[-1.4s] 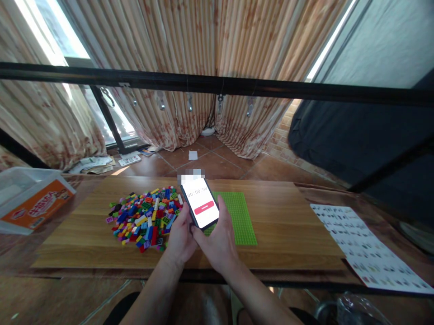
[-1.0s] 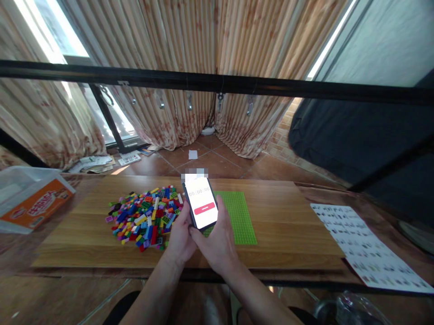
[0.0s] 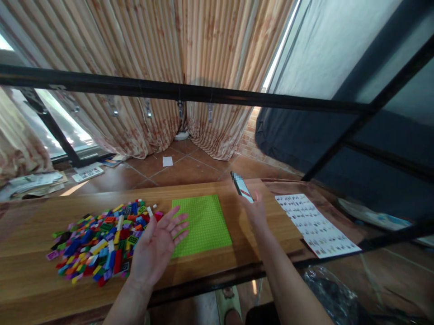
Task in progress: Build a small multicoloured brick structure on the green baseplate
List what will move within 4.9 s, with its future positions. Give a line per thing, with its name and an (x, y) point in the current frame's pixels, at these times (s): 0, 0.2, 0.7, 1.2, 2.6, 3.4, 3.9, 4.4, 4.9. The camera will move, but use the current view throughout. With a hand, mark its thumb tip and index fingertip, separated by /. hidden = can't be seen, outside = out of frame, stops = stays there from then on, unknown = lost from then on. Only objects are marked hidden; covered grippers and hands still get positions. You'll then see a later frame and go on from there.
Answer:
smartphone: (242, 188) (259, 192) (262, 195) stops
left hand: (157, 214)/(179, 209) (159, 214)/(179, 209) (171, 213)/(187, 210) (176, 210)/(191, 208) (207, 218)/(202, 216) (193, 210)/(197, 203) unknown
right hand: (244, 195)/(260, 190) (254, 199)/(273, 191) (260, 206)/(275, 193) (259, 206)/(277, 194) (193, 202)/(189, 198) (197, 210)/(191, 206) unknown

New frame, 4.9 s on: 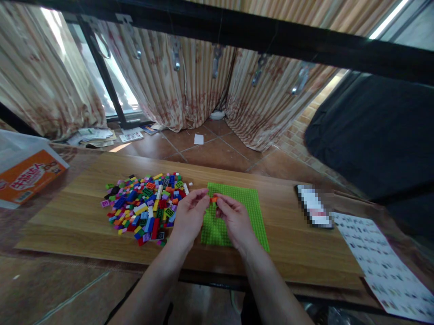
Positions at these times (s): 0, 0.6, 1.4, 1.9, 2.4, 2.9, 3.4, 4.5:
small orange brick cluster: (214, 200) (217, 196) (221, 197) (224, 198) (227, 198) (226, 197) (230, 202) (228, 198)
small purple brick: hidden hidden (219, 200) (228, 194) hidden hidden hidden hidden
left hand: (212, 196)/(211, 192) (219, 200)/(219, 197) (222, 199)/(217, 202) (225, 197)/(222, 198) (228, 197)/(223, 194) (231, 203)/(229, 193) (236, 210)/(234, 201) (234, 205)/(232, 197)
right hand: (217, 199)/(214, 196) (219, 199)/(220, 191) (220, 202)/(212, 199) (231, 195)/(228, 194) (234, 196)/(234, 195) (231, 189)/(228, 208) (231, 191)/(232, 210) (236, 195)/(232, 204)

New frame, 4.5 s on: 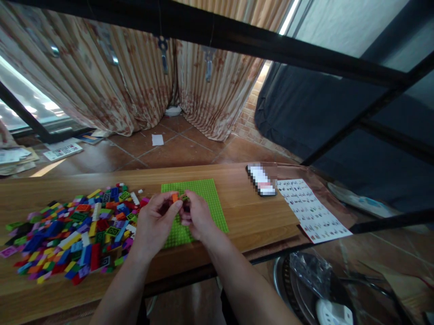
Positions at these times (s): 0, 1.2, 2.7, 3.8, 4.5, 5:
small orange brick cluster: (176, 198) (169, 201) stops
left hand: (182, 203)/(181, 196) (172, 204)/(174, 200) (172, 205)/(171, 199) (166, 199)/(171, 199) (165, 201)/(170, 203) (167, 201)/(171, 205)
right hand: (186, 192)/(181, 203) (174, 200)/(175, 200) (173, 201)/(176, 192) (172, 202)/(170, 197) stops

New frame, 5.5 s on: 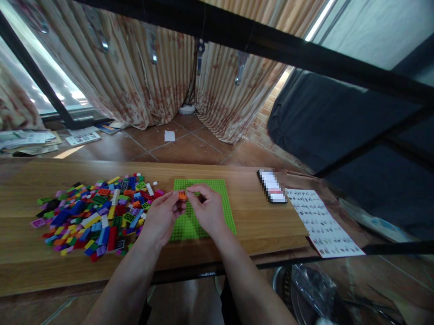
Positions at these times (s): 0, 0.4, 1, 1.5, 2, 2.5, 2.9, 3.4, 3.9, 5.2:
small purple brick: hidden hidden hidden hidden hidden hidden hidden hidden (206, 200) (192, 210)
right hand: (189, 193)/(184, 193) (190, 193)/(185, 193) (190, 193)/(185, 193) (194, 192)/(188, 190) (193, 192)/(189, 190) (191, 195)/(189, 186) (188, 199)/(189, 182) (197, 190)/(197, 181) (201, 188)/(199, 183) (187, 199)/(184, 183)

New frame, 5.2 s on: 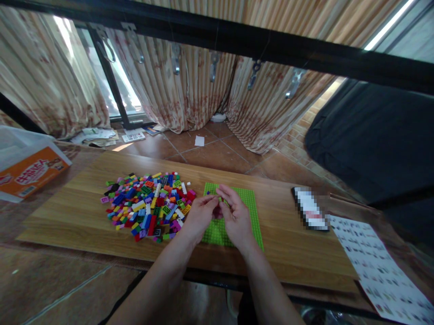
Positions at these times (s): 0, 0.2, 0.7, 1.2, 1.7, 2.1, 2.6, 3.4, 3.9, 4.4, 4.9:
left hand: (225, 199)/(225, 203) (219, 197)/(219, 201) (196, 186)/(197, 189) (196, 193)/(191, 210) (201, 196)/(193, 210) (194, 198)/(192, 209) (180, 191)/(182, 198) (143, 172)/(144, 173) (132, 172)/(135, 173) (95, 175)/(95, 177) (80, 177)/(85, 179)
right hand: (220, 203)/(219, 186) (228, 198)/(228, 186) (218, 212)/(213, 214) (197, 209)/(191, 206) (199, 208)/(198, 206) (200, 209)/(196, 210) (199, 221)/(198, 214) (185, 239)/(183, 233) (191, 226)/(185, 223) (150, 257)/(141, 260) (160, 236)/(153, 229)

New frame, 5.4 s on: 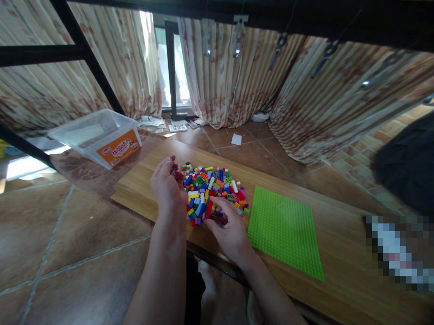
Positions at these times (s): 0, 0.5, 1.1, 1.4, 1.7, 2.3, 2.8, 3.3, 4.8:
long red brick: (209, 209) (229, 202) hidden hidden hidden hidden hidden hidden hidden
grey brick: hidden hidden (235, 212) (232, 205) (234, 203) (254, 199) (267, 199) (273, 213) (273, 215)
left hand: (174, 157)/(174, 159) (177, 159)/(178, 159) (180, 158)/(180, 159) (184, 159)/(184, 159) (196, 160)/(195, 160) (211, 170)/(214, 171) (219, 172)/(220, 169) (216, 178)/(222, 173) (217, 178)/(218, 175)
right hand: (208, 218)/(209, 199) (228, 211)/(230, 193) (232, 215)/(231, 200) (236, 211)/(233, 201) (238, 207)/(234, 202) (259, 202)/(257, 196) (272, 200)/(269, 196) (274, 204)/(270, 203) (274, 206)/(270, 206)

